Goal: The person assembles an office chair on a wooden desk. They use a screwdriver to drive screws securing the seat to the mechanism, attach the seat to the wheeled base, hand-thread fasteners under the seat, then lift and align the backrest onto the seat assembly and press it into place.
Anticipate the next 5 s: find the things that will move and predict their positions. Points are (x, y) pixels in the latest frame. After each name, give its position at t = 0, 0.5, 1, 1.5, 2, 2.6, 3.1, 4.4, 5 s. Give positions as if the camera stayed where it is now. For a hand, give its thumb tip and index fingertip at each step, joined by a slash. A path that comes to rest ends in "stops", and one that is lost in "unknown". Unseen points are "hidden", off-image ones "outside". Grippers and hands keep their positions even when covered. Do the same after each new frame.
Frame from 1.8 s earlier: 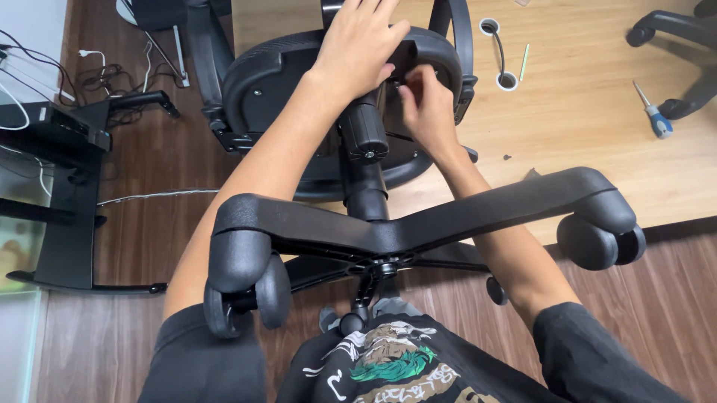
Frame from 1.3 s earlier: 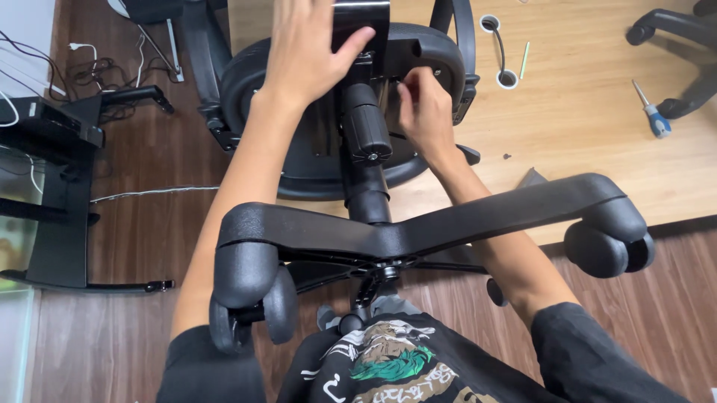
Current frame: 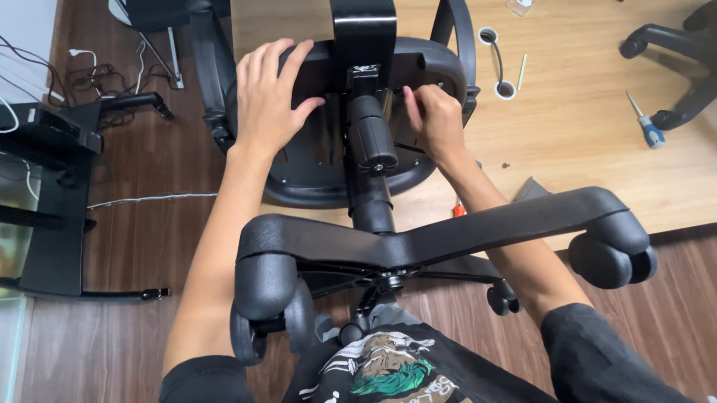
black office chair: (367, 170) (370, 166) (372, 160) (385, 151) (382, 144) (366, 141) (384, 141) (340, 166) (340, 166)
small dark screw: (479, 165) hidden hidden hidden hidden hidden (493, 60) hidden hidden
left hand: (318, 103)/(308, 45) (317, 100)/(308, 42) (319, 95)/(309, 38) (317, 66)/(328, 35) (468, 126)/(468, 123) (468, 143)/(473, 136) (462, 61)/(463, 52) (326, 109)/(337, 113) (317, 108)/(325, 108)
right hand: (406, 94)/(412, 97) (395, 98)/(408, 102) (407, 88)/(414, 88) (428, 91)/(431, 101) (507, 116)/(512, 112) (495, 160)/(498, 157) (498, 53)/(504, 48) (326, 102)/(321, 103) (332, 102)/(333, 101)

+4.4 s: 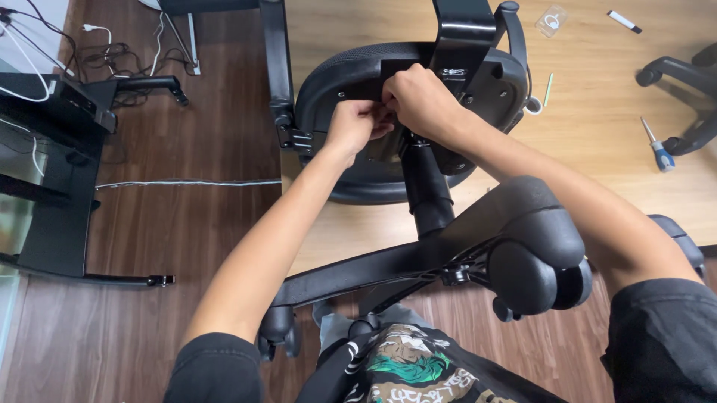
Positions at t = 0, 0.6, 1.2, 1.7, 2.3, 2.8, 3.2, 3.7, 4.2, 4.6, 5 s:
left hand: (384, 106)/(393, 111) (377, 104)/(384, 105) (377, 110)/(382, 103) (380, 104)/(381, 102) (381, 100)/(381, 98) (381, 107)/(382, 94) (374, 107)/(386, 92) (375, 104)/(385, 91) (371, 105)/(380, 91) (369, 93)/(368, 90) (371, 98)/(371, 96)
right hand: (393, 99)/(388, 99) (396, 99)/(396, 99) (396, 103)/(396, 104) (390, 112)/(394, 115) (390, 101)/(378, 111) (390, 99)/(373, 120) (381, 106)/(364, 131) (385, 104)/(372, 126) stops

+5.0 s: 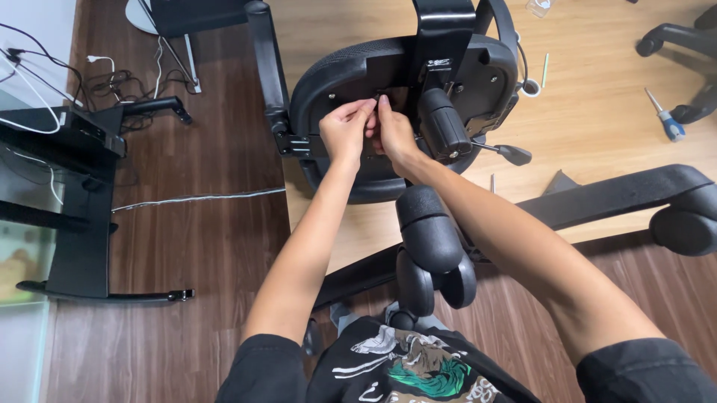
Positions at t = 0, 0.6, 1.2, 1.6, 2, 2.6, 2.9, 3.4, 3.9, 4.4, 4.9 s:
black office chair: (421, 154) (421, 154) (421, 154) (421, 154) (421, 154) (421, 154) (424, 150) (435, 157) (407, 162) stops
orange and blue screwdriver: (493, 184) (493, 184) (493, 184) (493, 184) (493, 184) (493, 184) (493, 184) (493, 184) (493, 184) (477, 221) (543, 141)
left hand: (372, 101)/(372, 99) (381, 97)/(376, 93) (368, 109)/(373, 90) (363, 104)/(368, 93) (363, 108)/(374, 93) (367, 104)/(369, 90) (369, 103)/(371, 93) (410, 58)/(416, 40) (597, 62)/(587, 48) (520, 196)/(509, 185) (541, 144)/(535, 139)
right hand: (385, 96)/(372, 125) (383, 100)/(368, 126) (363, 118)/(357, 141) (346, 148)/(351, 150) (347, 155)/(352, 151) (349, 143)/(352, 144) (359, 123)/(365, 117) unknown

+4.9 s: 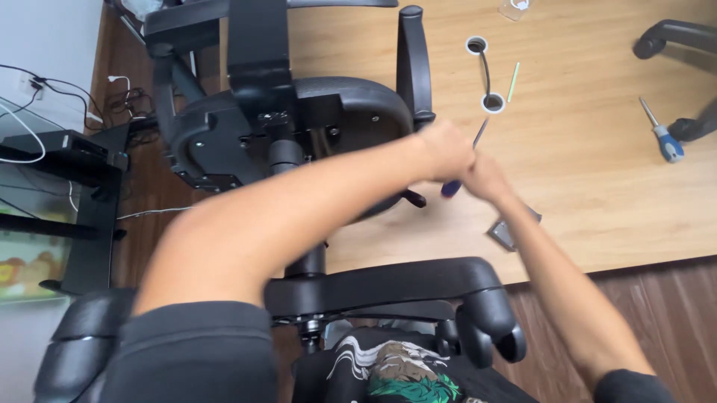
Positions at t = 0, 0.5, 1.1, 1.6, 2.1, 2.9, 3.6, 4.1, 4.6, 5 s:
black office chair: (297, 207) (302, 192) (310, 193) stops
orange and blue screwdriver: (464, 166) (354, 160) (352, 170) (346, 171) (345, 173) (346, 174) (341, 170) (349, 167) stops
small dark screw: (334, 131) (334, 131) (326, 114) (325, 115) (326, 115) (327, 116) hidden hidden hidden hidden
left hand: (452, 173)/(448, 166) (306, 70)/(288, 37) (312, 114)/(290, 65) (305, 93)/(298, 73) (304, 96)/(297, 78) (306, 104)/(294, 76) (300, 94)/(297, 68) (301, 96)/(297, 69) (305, 96)/(297, 71) (308, 94)/(301, 68)
right hand: (453, 166)/(455, 157) (346, 161)/(342, 158) (351, 162)/(341, 168) (345, 163)/(332, 180) (345, 164)/(331, 181) (357, 159)/(335, 176) (347, 166)/(335, 172) (362, 156)/(348, 164) (357, 165)/(350, 167) (359, 154)/(336, 163)

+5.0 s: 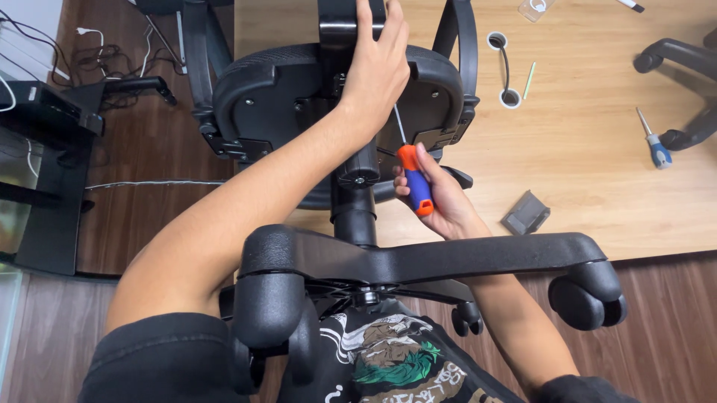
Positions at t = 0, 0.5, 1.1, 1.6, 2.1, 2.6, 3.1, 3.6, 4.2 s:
right hand: (423, 148)/(394, 155) (425, 137)/(403, 154) (416, 145)/(390, 158) (416, 148)/(390, 155) (420, 151)/(405, 148) (427, 149)/(412, 152) (425, 144)/(411, 148) (418, 138)/(402, 158) (422, 129)/(399, 139)

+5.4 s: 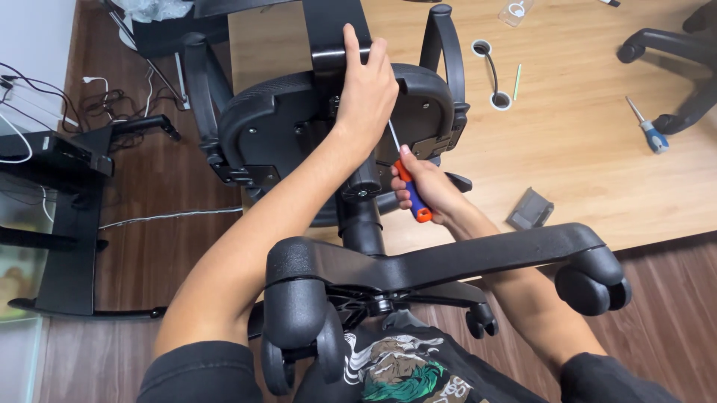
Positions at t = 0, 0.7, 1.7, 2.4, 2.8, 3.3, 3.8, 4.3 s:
black office chair: (358, 195) (354, 191) (340, 208) (331, 203) stops
orange and blue screwdriver: (404, 169) (415, 173) (351, 166) (308, 191) (313, 190) stops
left hand: (372, 97)/(369, 72) (382, 96)/(379, 66) (296, 140)/(262, 84) (297, 141)/(265, 81) (298, 142)/(265, 83) (296, 141)/(264, 81) (301, 163)/(328, 171) (313, 162)/(326, 163)
right hand: (406, 145)/(397, 174) (417, 151)/(402, 173) (339, 177)/(347, 182) (299, 182)/(303, 199) (305, 181)/(308, 198) (306, 177)/(311, 193) (306, 167)/(303, 190) (302, 200)/(308, 212)

